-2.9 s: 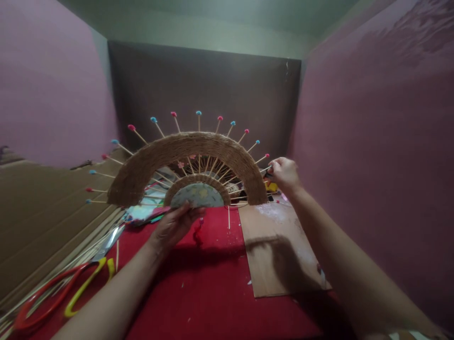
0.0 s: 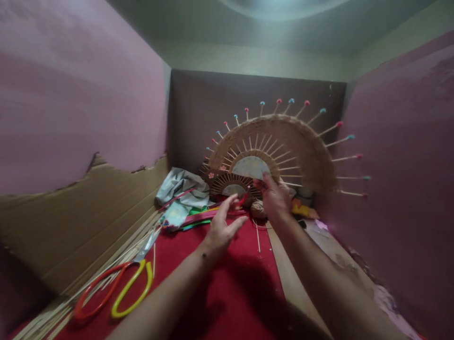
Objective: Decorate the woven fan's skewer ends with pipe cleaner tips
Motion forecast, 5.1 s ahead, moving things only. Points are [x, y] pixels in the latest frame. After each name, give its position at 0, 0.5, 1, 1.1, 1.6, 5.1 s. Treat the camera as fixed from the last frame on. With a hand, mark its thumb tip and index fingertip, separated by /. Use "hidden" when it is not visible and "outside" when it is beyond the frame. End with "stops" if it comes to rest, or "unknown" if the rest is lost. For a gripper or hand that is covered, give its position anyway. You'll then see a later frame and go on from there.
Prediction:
woven fan with pink flowers and tipped skewers: [264, 148] [214, 149] [237, 159] [239, 161] [244, 156] [239, 175]
left hand: [248, 218]/[240, 198] [223, 171]/[221, 163] [205, 189]/[206, 185] [207, 191]/[210, 186] [213, 189]/[216, 177] [235, 184]/[233, 186]
right hand: [263, 173]/[263, 172] [227, 184]/[220, 170] [264, 198]/[266, 192] [263, 200]/[265, 194] [261, 186]/[265, 187] [242, 180]/[242, 182]

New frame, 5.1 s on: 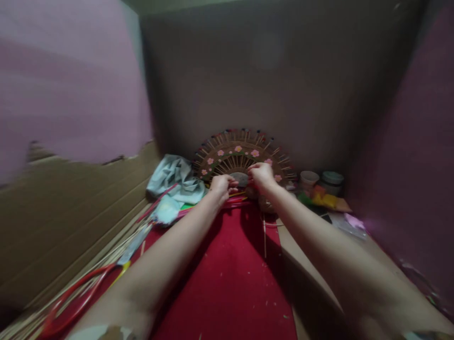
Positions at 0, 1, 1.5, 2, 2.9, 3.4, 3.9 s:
white semicircle template: hidden hidden hidden hidden hidden [212, 174] [197, 257]
left hand: [236, 172]/[235, 174] [106, 297]/[120, 275] [119, 293]/[130, 276] [140, 268]/[147, 252] unknown
right hand: [246, 166]/[247, 168] [220, 289]/[211, 293] [216, 297]/[205, 301] [210, 305]/[200, 309] [204, 323]/[200, 323] [204, 321]/[201, 320] [204, 316]/[195, 312]

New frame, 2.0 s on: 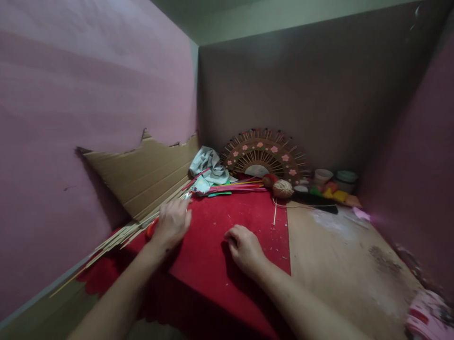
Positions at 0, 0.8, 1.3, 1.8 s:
white semicircle template: hidden hidden [237, 161] [224, 211]
right hand: [231, 240]/[224, 241] [227, 248]/[224, 248] [227, 247]/[224, 247] [227, 244]/[221, 242]

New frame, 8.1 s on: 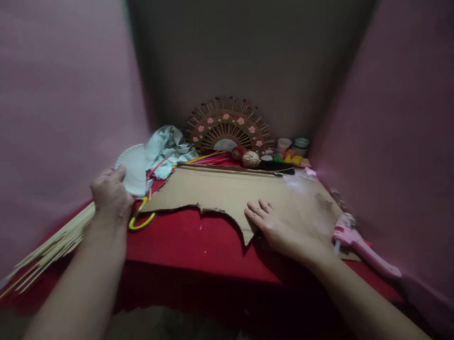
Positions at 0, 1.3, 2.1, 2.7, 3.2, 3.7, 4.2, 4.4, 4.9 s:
large cardboard sheet with jagged edge: [234, 195] [230, 185] stops
right hand: [269, 231]/[245, 211] [303, 201]/[295, 191] [299, 217]/[284, 205] [306, 193]/[294, 190] [288, 203]/[274, 201] [289, 196]/[278, 195] [289, 193]/[278, 194] [286, 200]/[275, 202] [281, 207]/[277, 205]

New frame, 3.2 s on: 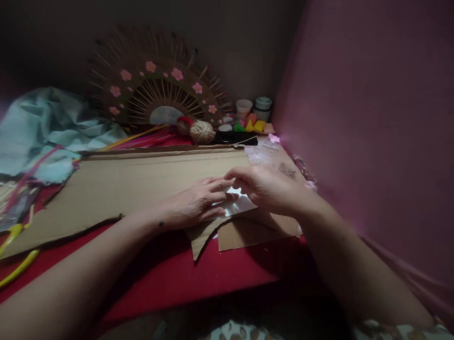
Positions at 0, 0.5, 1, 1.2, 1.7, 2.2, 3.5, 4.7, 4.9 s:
white semicircle template: [236, 200] [237, 200] [238, 200] [236, 201] [234, 203] [225, 205] [221, 206] [230, 202] [231, 202]
left hand: [226, 213]/[236, 202] [225, 213]/[240, 201] [225, 213]/[239, 200] [226, 213]/[239, 202] [225, 213]/[241, 200] [220, 211]/[236, 203] [210, 214]/[213, 199] [213, 215]/[219, 195] [212, 213]/[218, 195]
right hand: [243, 191]/[228, 190] [246, 181]/[232, 181] [245, 177]/[232, 180] [242, 186]/[230, 191] [237, 195]/[233, 192] [235, 208]/[228, 199] [226, 207]/[216, 206] [210, 213]/[217, 191] [211, 213]/[218, 192]

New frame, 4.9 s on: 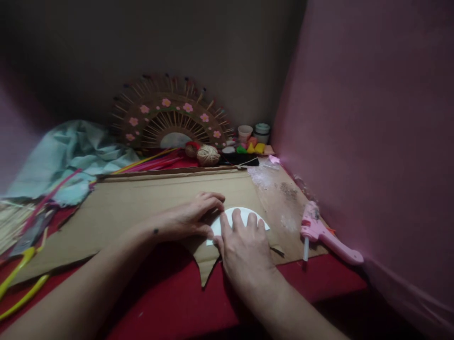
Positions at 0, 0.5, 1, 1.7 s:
left hand: [219, 235]/[225, 216] [146, 240]/[156, 226] [14, 259]/[26, 260] [60, 220]/[67, 222]
right hand: [218, 235]/[224, 213] [224, 239]/[223, 222] [228, 242]/[225, 226] [228, 243]/[224, 227]

